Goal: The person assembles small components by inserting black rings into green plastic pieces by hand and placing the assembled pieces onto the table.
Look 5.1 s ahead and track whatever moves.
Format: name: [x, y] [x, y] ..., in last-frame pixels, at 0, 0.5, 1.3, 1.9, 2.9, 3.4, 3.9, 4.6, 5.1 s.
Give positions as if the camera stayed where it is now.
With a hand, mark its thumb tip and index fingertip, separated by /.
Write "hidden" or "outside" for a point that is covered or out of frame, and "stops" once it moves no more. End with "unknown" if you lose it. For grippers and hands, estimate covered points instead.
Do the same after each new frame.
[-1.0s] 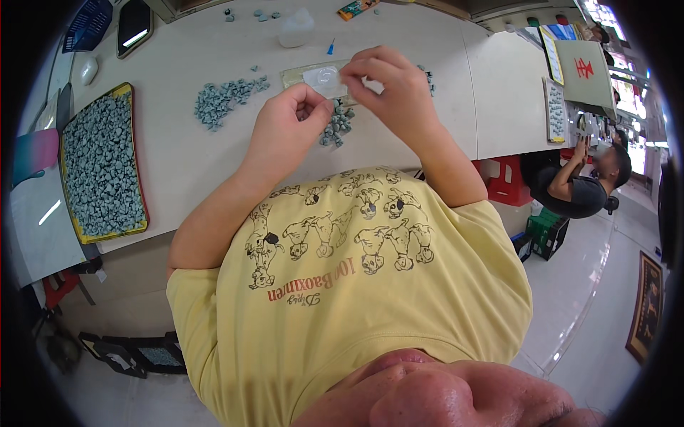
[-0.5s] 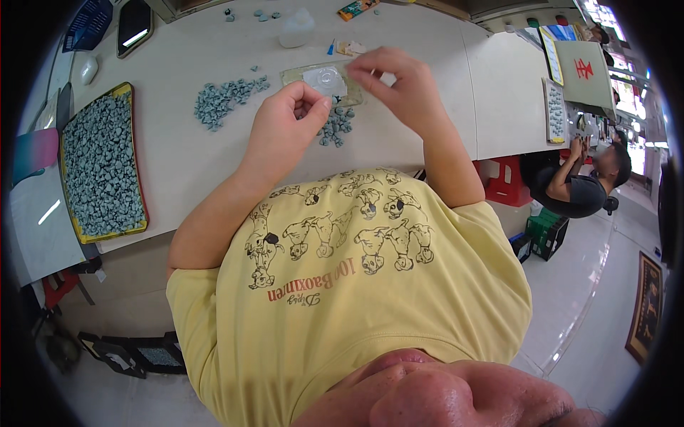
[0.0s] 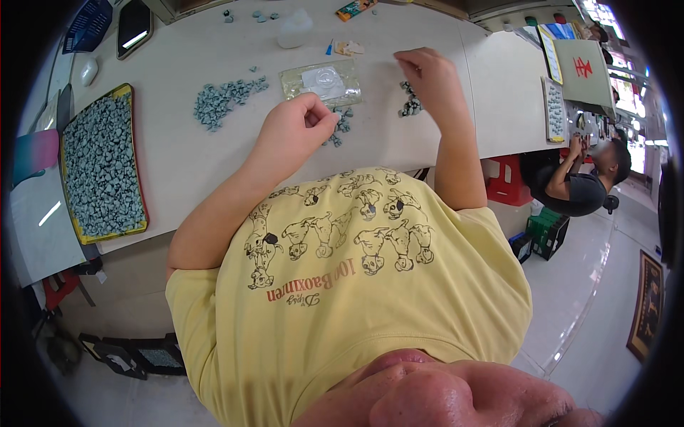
green plastic piece with black ring: hidden hidden hidden [344, 114] [344, 81] [345, 83] [348, 75] [337, 78] [356, 74]
small green plastic piece: hidden hidden hidden hidden hidden [292, 82] [296, 80] [300, 77] [323, 80]
left hand: [334, 119]/[325, 124] [310, 98]/[319, 87] [338, 93]/[341, 108] [340, 101]/[345, 115] [305, 71]/[320, 84] [298, 79]/[307, 70] [287, 68]/[306, 68] [296, 67]/[315, 76] [312, 73]/[319, 78]
right hand: [400, 67]/[396, 60] [415, 71]/[412, 62] [346, 112]/[343, 93] [358, 117]/[354, 108] [356, 88]/[355, 82] [357, 89]/[357, 83] [361, 87]/[358, 79] [355, 91]/[346, 81] [369, 77]/[367, 83]

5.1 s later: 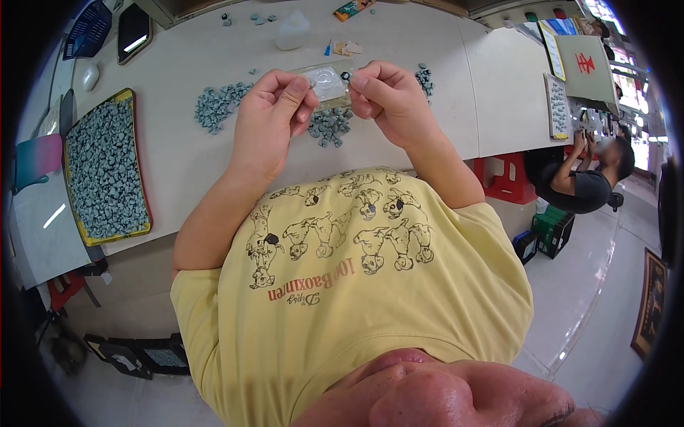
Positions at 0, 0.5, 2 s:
green plastic piece with black ring: [345, 76] [322, 92] [334, 91]
small green plastic piece: [312, 83] [311, 94] [330, 95]
left hand: [301, 77]/[309, 81] [302, 77]/[305, 111] [317, 90]/[330, 107]
right hand: [357, 78]/[356, 85] [334, 101]/[335, 96] [338, 99]/[346, 95]

